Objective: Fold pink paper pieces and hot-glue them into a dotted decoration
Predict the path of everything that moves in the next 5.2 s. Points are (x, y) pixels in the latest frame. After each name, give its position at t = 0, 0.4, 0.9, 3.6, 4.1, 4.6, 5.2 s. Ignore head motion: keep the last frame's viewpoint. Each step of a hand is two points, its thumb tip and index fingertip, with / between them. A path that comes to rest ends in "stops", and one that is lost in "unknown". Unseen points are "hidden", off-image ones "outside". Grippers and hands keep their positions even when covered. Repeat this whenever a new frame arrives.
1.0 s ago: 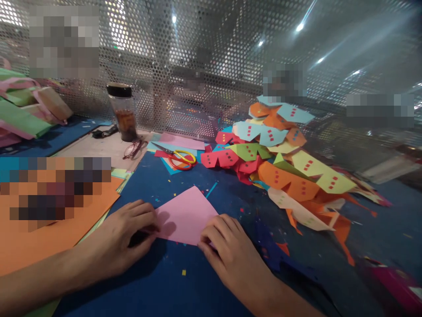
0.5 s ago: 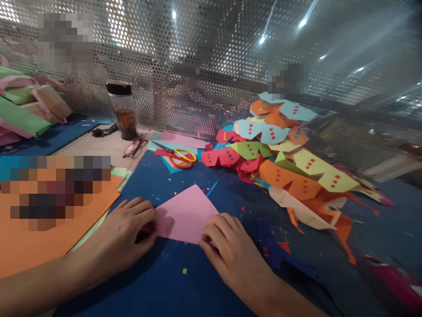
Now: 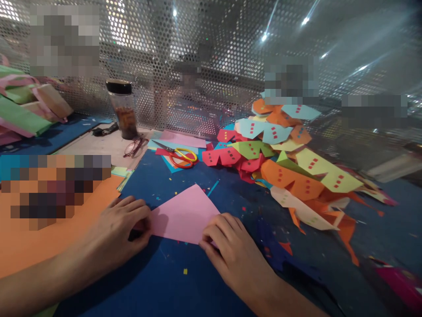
left hand: (147, 224)/(146, 230) (144, 224)/(144, 229) (136, 226)/(144, 230) (128, 221)/(138, 231) (129, 222)/(137, 231) (146, 227)/(151, 231) (157, 232)/(153, 232)

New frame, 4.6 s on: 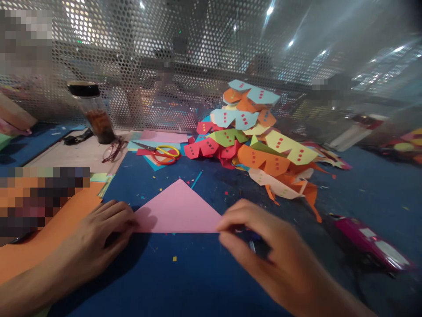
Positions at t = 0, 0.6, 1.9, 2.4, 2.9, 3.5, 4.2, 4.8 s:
left hand: (132, 225)/(138, 227) (144, 227)/(140, 228) (160, 228)/(155, 231) (160, 222)/(162, 224) (157, 229)/(173, 234) (158, 229)/(176, 231) stops
right hand: (223, 238)/(215, 233) (192, 228)/(196, 230) (187, 224)/(190, 228) (187, 223)/(188, 226) (197, 225)/(191, 224) (210, 228)/(196, 226) (220, 229)/(193, 226) (218, 227)/(194, 224)

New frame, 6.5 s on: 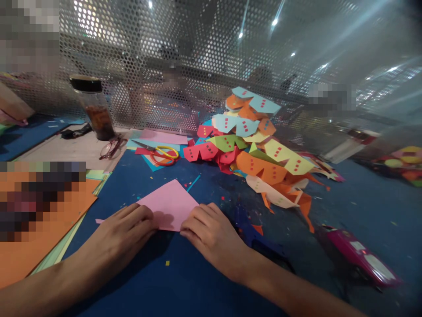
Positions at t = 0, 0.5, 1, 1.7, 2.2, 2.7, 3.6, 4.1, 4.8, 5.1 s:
left hand: (153, 227)/(161, 229) (151, 227)/(154, 231) (152, 225)/(156, 225) (150, 222)/(150, 225) (150, 222)/(144, 224) (138, 219)/(134, 222) (120, 218)/(124, 222) (122, 224)/(123, 226) (115, 218)/(113, 224) (115, 223)/(111, 224)
right hand: (182, 230)/(183, 232) (181, 231)/(182, 233) (181, 227)/(183, 228) (182, 226)/(184, 228) (183, 227)/(185, 227) (189, 225)/(191, 228) (198, 227)/(201, 230) (201, 226)/(205, 230) (207, 226)/(210, 230) (208, 225)/(210, 229)

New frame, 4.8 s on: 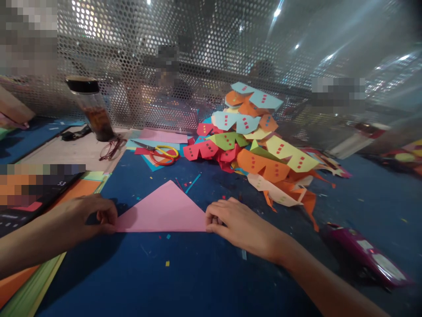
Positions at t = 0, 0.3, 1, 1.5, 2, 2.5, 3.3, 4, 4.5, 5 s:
left hand: (114, 219)/(113, 225) (115, 224)/(112, 225) (115, 223)/(113, 227) (136, 232)/(137, 233) (163, 223)/(156, 231) (160, 223)/(156, 230) (158, 227)/(170, 235) (156, 228)/(174, 229) stops
right hand: (207, 226)/(210, 230) (208, 225)/(211, 229) (209, 223)/(212, 230) (209, 225)/(211, 230) (206, 227)/(209, 230) (183, 226)/(189, 231) (193, 225)/(197, 228) (208, 228)/(212, 230) (216, 226)/(220, 231) (226, 224)/(218, 232)

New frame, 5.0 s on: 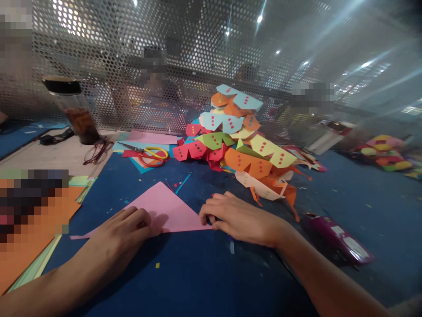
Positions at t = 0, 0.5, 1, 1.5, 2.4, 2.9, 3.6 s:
left hand: (148, 231)/(164, 228) (146, 227)/(160, 232) (149, 239)/(162, 237) (146, 237)/(155, 240) unknown
right hand: (215, 220)/(207, 229) (180, 225)/(180, 227) (172, 226)/(173, 227) (179, 226)/(174, 227) stops

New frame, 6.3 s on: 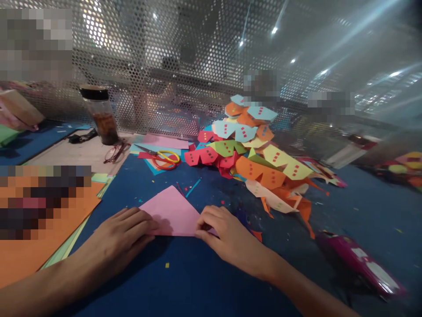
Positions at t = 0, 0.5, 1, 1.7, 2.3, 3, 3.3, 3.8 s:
left hand: (151, 234)/(160, 229) (149, 232)/(158, 232) (150, 233)/(156, 233) (152, 228)/(151, 228) (152, 227)/(150, 228) (148, 224)/(152, 227) (148, 226)/(151, 230) (141, 239)/(154, 241)
right hand: (196, 232)/(199, 234) (190, 236)/(191, 237) (189, 235)/(192, 238) (189, 232)/(194, 235) (192, 229)/(195, 232) stops

